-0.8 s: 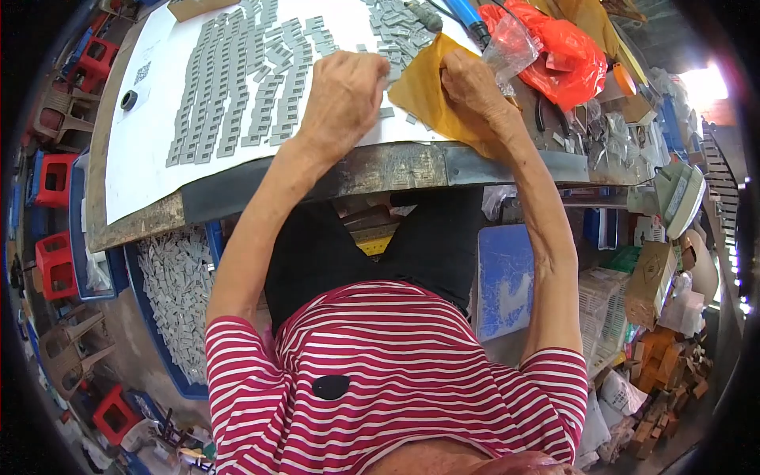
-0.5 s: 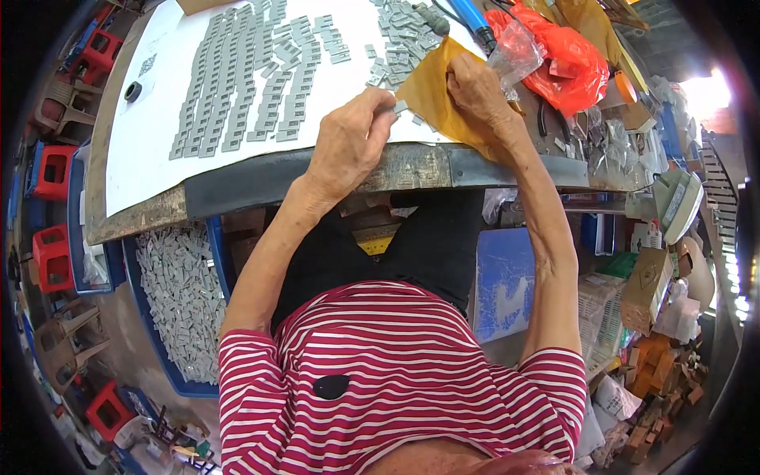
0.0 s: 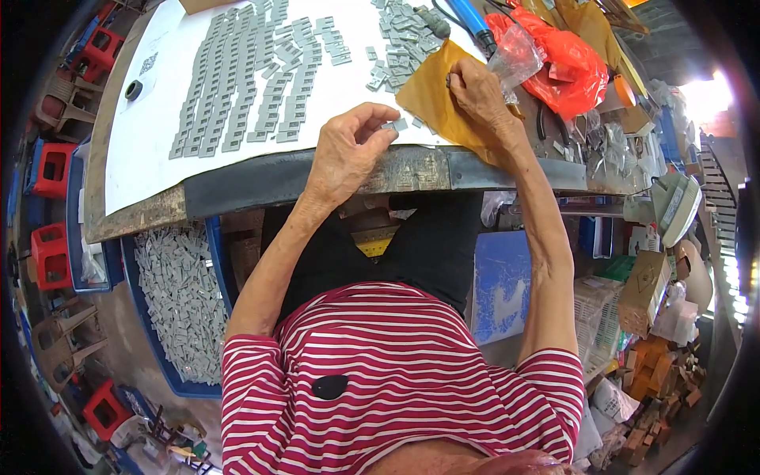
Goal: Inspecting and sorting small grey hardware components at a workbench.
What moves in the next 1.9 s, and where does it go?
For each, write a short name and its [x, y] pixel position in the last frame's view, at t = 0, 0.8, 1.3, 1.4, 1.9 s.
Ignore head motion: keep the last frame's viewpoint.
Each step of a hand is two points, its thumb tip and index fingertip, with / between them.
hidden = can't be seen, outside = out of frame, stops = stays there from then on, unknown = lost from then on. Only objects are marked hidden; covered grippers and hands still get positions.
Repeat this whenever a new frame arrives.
small flat grey plastic piece: [397, 125] [401, 135] [405, 149] [406, 152] [401, 155]
tiny metal clip: hidden [448, 105] [423, 143] [421, 146] [420, 157]
left hand: [394, 136]/[395, 122] [398, 141]/[403, 129] [398, 155]/[406, 141] [400, 159]/[408, 144] [399, 152]/[400, 152]
right hand: [456, 73]/[461, 72] [454, 104]/[449, 108] [428, 141]/[427, 139] [428, 144]/[425, 141] [425, 153]/[423, 151]

